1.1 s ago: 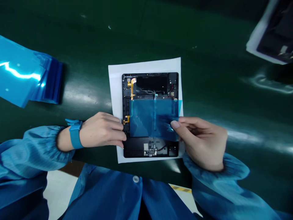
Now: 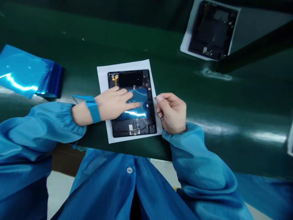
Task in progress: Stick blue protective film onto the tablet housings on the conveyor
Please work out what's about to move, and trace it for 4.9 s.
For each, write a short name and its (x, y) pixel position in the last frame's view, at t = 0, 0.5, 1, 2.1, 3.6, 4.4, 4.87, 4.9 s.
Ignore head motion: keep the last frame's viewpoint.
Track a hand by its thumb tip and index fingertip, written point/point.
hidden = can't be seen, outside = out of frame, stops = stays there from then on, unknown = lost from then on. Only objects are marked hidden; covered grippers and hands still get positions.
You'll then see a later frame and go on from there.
black tablet housing on white sheet: (132, 103) (132, 103) (132, 103) (122, 108) outside outside stops
black tablet housing on white sheet: (213, 31) (213, 31) (213, 31) (213, 31) (213, 31) (163, 19) (142, 14) (140, 14)
blue protective film sheet: (135, 104) (129, 103) (129, 103) (120, 108) outside outside stops
blue protective film sheet: (24, 71) (24, 71) (24, 71) (24, 71) (24, 71) (30, 78) (34, 79) (33, 80)
left hand: (126, 105)/(139, 103) (114, 107)/(116, 78) (114, 113)/(114, 78) (115, 104)/(114, 77) (49, 51)/(41, 38) (31, 75)/(35, 84) (29, 71)/(27, 80) (30, 71)/(27, 80)
right hand: (155, 96)/(156, 99) (122, 124)/(120, 113) (119, 121)/(119, 105) (142, 129)/(145, 115) (117, 32)/(122, 40) unknown

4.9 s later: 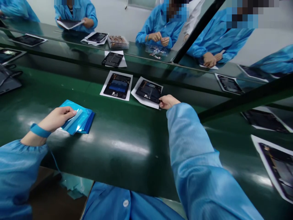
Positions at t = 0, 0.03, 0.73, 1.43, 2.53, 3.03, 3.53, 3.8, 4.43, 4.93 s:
black tablet housing on white sheet: (149, 92) (148, 92) (148, 137) stops
blue protective film sheet: (72, 116) (72, 117) (73, 116) (121, 137) (121, 137) (150, 138) (157, 130) (151, 135) (152, 140) (152, 141)
left hand: (78, 113)/(72, 118) (78, 113)/(72, 118) (80, 116)/(77, 119) (127, 141)/(121, 144) (124, 139)/(115, 139) (151, 148)/(143, 152) (135, 145)/(134, 144) (132, 154)/(132, 149) (135, 160)/(133, 154) (135, 159)/(133, 152)

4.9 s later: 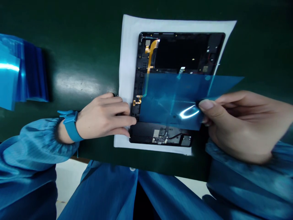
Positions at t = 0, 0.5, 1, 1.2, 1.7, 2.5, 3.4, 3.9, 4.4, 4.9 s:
blue protective film sheet: (178, 100) (177, 100) (176, 101) (177, 101) (176, 100) (174, 101) (173, 100) (172, 100) (174, 96) (167, 93)
left hand: (134, 137)/(132, 122) (134, 137)/(132, 121) (134, 137)/(132, 122) (134, 136)/(132, 122) (134, 136)/(132, 122) (133, 136)/(132, 122) (133, 136)/(132, 121) (136, 120)/(141, 103) (168, 106)/(185, 95) (132, 58)/(140, 30)
right hand: (193, 104)/(204, 100) (194, 104)/(204, 100) (195, 104)/(205, 100) (194, 103)/(204, 100) (194, 102)/(204, 101) (193, 103)/(201, 103) (192, 102)/(200, 100) (227, 87)/(223, 90) (246, 79)/(219, 87) (157, 121)/(152, 103)

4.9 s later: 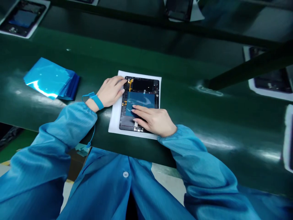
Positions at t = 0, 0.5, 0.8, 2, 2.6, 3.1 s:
left hand: (123, 89)/(127, 80) (126, 91)/(128, 81) (126, 91)/(128, 81) (126, 91)/(128, 81) (127, 87)/(129, 75) (140, 81)/(139, 74)
right hand: (136, 118)/(134, 110) (129, 118)/(129, 106) (134, 114)/(137, 102) (148, 106)/(153, 94) (152, 119)/(151, 113) (155, 112)/(154, 106)

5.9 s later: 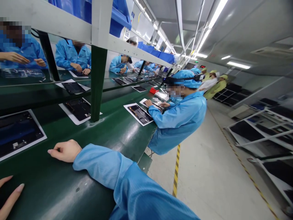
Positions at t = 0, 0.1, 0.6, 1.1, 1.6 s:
right hand: (44, 156)/(54, 153) (43, 156)/(54, 153) (44, 155)/(54, 153) (51, 157)/(58, 159) (65, 144)/(71, 148)

